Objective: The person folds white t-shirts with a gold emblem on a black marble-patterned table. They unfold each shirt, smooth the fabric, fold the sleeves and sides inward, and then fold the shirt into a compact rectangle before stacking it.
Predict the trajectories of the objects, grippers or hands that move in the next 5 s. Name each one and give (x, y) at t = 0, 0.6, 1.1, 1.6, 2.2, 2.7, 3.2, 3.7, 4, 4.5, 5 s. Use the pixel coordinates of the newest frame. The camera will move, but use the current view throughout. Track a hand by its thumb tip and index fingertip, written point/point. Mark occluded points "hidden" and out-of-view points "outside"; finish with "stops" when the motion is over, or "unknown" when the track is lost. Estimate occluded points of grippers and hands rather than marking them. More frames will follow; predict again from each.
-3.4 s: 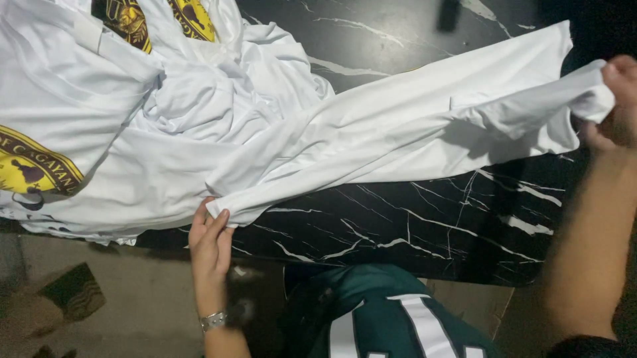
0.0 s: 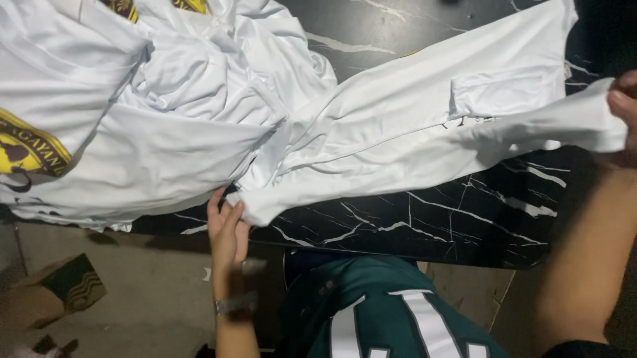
white t-shirt with gold emblem: (418, 129) (412, 127) (410, 129) (393, 149) (399, 141) (391, 147) (400, 145) (413, 142) (414, 123) (434, 96) (423, 92)
left hand: (241, 205)/(224, 187) (239, 213)/(217, 198) (264, 224)/(229, 208) (237, 251)/(227, 232) (235, 197)/(229, 192) (203, 174)/(197, 176) (209, 187)/(198, 188) (390, 75)/(388, 65) (494, 11)/outside outside (309, 172)/(315, 151)
right hand: (609, 108)/(616, 94) (551, 105)/(566, 91) (328, 222)/(321, 205) (379, 216)/(373, 205) (343, 100)/(334, 87) (336, 91)/(331, 79) (419, 200)/(438, 184) (552, 119)/(545, 133) (549, 94)/(561, 91) (596, 3)/(619, 4) (385, 203)/(387, 204)

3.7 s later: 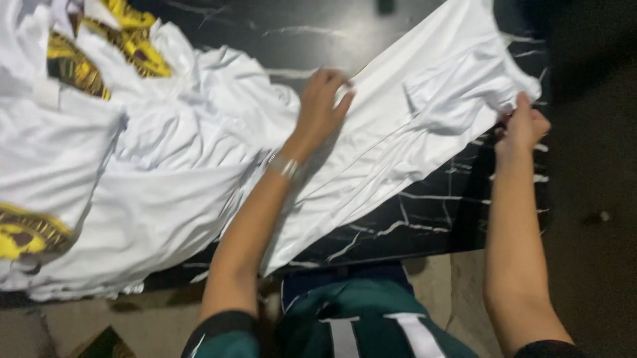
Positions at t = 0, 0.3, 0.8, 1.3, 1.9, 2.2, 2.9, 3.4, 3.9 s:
white t-shirt with gold emblem: (398, 144) (393, 127) (405, 98) (390, 99) (384, 127) (379, 130) (377, 139) (374, 140) (376, 146)
left hand: (351, 94)/(347, 85) (433, 13)/outside outside (297, 199)/(299, 178) (272, 214)/(272, 207) (288, 228)/(275, 203) (308, 264)/(314, 243) (330, 261)/(332, 254) (316, 268)/(315, 246)
right hand: (521, 94)/(519, 108) (512, 71)/(523, 66) outside (380, 211)/(383, 211) (380, 248)/(382, 245) (316, 278)/(320, 263) (340, 284)/(340, 280) (340, 303)/(347, 290) (313, 309)/(326, 291)

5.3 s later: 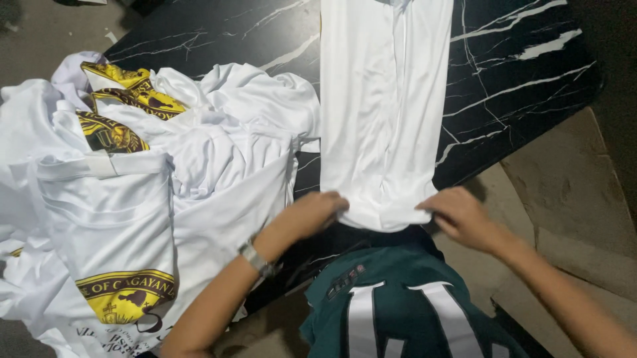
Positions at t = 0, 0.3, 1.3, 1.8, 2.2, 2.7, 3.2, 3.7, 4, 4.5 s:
white t-shirt with gold emblem: (383, 89) (388, 65) (385, 45) (383, 39) (380, 51) (380, 59) (367, 54) (372, 63) (371, 60) (374, 65)
left hand: (336, 213)/(342, 210) (343, 117)/(352, 115) (337, 68)/(336, 52) (334, 148)/(351, 116) (333, 171)/(354, 149) (340, 102)/(340, 97) (360, 139)/(353, 91) (348, 148)/(352, 119) (336, 144)/(351, 126) (324, 38)/(329, 31)
right hand: (434, 219)/(419, 208) (454, 139)/(439, 129) (431, 77)/(441, 54) (405, 160)/(399, 119) (444, 156)/(411, 138) (446, 90)/(439, 91) (397, 118)/(403, 77) (420, 140)/(410, 105) (429, 118)/(416, 107) (415, 23)/(413, 21)

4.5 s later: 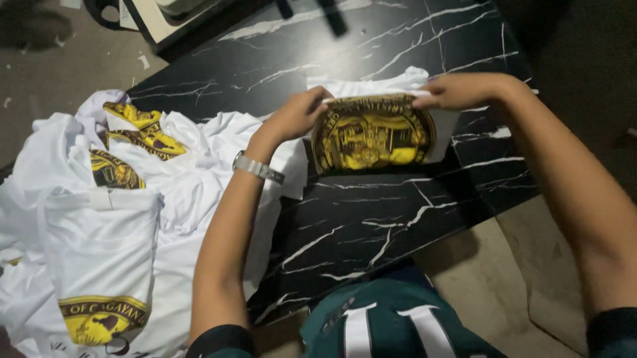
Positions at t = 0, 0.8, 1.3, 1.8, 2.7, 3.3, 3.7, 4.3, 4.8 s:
white t-shirt with gold emblem: (378, 127) (377, 118) (375, 118) (374, 106) (370, 107) (363, 121) (355, 107) (357, 101) (367, 97)
left hand: (327, 111)/(334, 104) (329, 78)/(326, 73) (333, 94)/(324, 77) (328, 89)/(328, 77) (368, 178)/(362, 166) (414, 147)/(421, 150) (316, 152)/(330, 146) (331, 140)/(288, 133) (331, 113)/(324, 109)
right hand: (415, 106)/(415, 99) (401, 73)/(403, 64) (401, 95)/(411, 60) (412, 80)/(408, 69) (398, 117)/(394, 93) (322, 86)/(320, 67) (377, 61)/(378, 60) (404, 77)/(414, 93) (394, 70)/(398, 77)

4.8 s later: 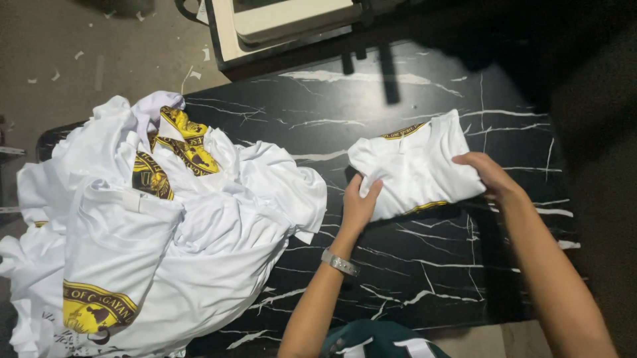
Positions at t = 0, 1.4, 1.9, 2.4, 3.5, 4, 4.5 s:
white t-shirt with gold emblem: (416, 167) (439, 79) stops
white t-shirt with gold emblem and lettering: (117, 257) (117, 257) (117, 257) (101, 262) (441, 240) (334, 207) (328, 185)
left hand: (381, 180)/(374, 171) (324, 170)/(318, 155) (127, 276)/(83, 271) (83, 266)/(57, 259) (258, 253)/(254, 218) (4, 253)/outside (297, 131)/(272, 77)
right hand: (453, 156)/(452, 159) (323, 166)/(321, 151) (134, 267)/(106, 246) (119, 260)/(87, 266) unknown

